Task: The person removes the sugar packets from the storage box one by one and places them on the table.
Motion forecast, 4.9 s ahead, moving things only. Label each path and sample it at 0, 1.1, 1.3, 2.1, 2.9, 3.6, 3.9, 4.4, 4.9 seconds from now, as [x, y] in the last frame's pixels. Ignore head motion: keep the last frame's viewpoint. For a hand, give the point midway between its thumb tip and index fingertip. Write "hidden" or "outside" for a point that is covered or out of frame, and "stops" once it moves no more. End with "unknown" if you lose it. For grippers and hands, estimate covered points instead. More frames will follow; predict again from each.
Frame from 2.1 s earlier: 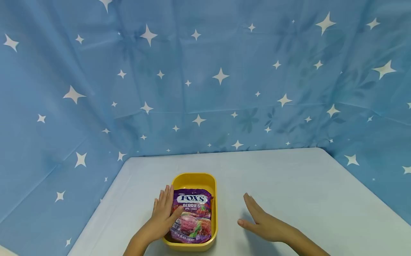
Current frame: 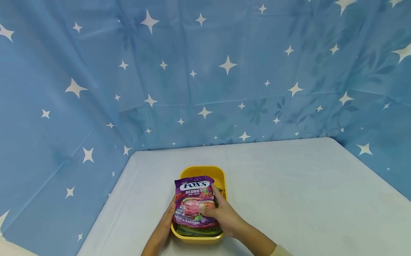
purple Fox's Berries candy packet: [195, 202] [198, 209] [206, 197] [249, 169] [246, 178] [250, 183] [251, 184] [256, 184] [256, 184]
green Fox's Spring Tea candy packet: [198, 230] [198, 230] [198, 230] [198, 230] [198, 230] [198, 230] [198, 230] [198, 230] [212, 216]
right hand: [210, 199] [214, 201] [223, 190] [261, 163] [258, 174] [267, 183] [264, 179] [224, 190] [223, 196]

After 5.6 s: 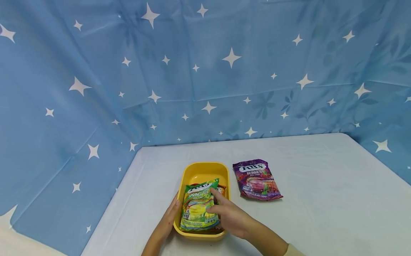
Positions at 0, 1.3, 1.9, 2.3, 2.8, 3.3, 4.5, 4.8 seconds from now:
green Fox's Spring Tea candy packet: [200, 206] [216, 181] [289, 158] [302, 164] [299, 173] [302, 175] [303, 179] [304, 179]
right hand: [211, 198] [236, 182] [306, 154] [322, 159] [317, 167] [322, 169] [325, 176] [327, 177]

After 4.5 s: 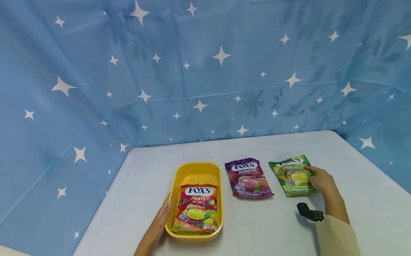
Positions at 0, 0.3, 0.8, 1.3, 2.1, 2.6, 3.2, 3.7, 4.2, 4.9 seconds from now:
red-orange Fox's Fruits candy packet: [196, 209] [196, 209] [196, 209] [196, 209] [196, 209] [194, 207] [193, 205] [192, 204] [191, 204] [199, 194]

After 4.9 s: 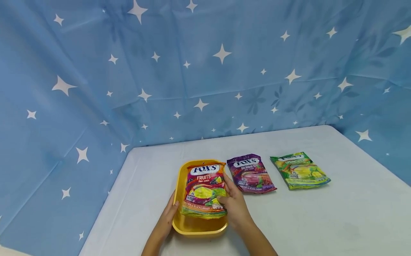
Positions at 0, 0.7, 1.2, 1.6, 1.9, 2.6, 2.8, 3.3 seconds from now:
red-orange Fox's Fruits candy packet: [204, 191] [243, 195] [284, 206] [289, 216] [290, 217] [296, 219] stops
right hand: [223, 184] [266, 187] [306, 196] [309, 203] [310, 204] [319, 208] [319, 209] [320, 211]

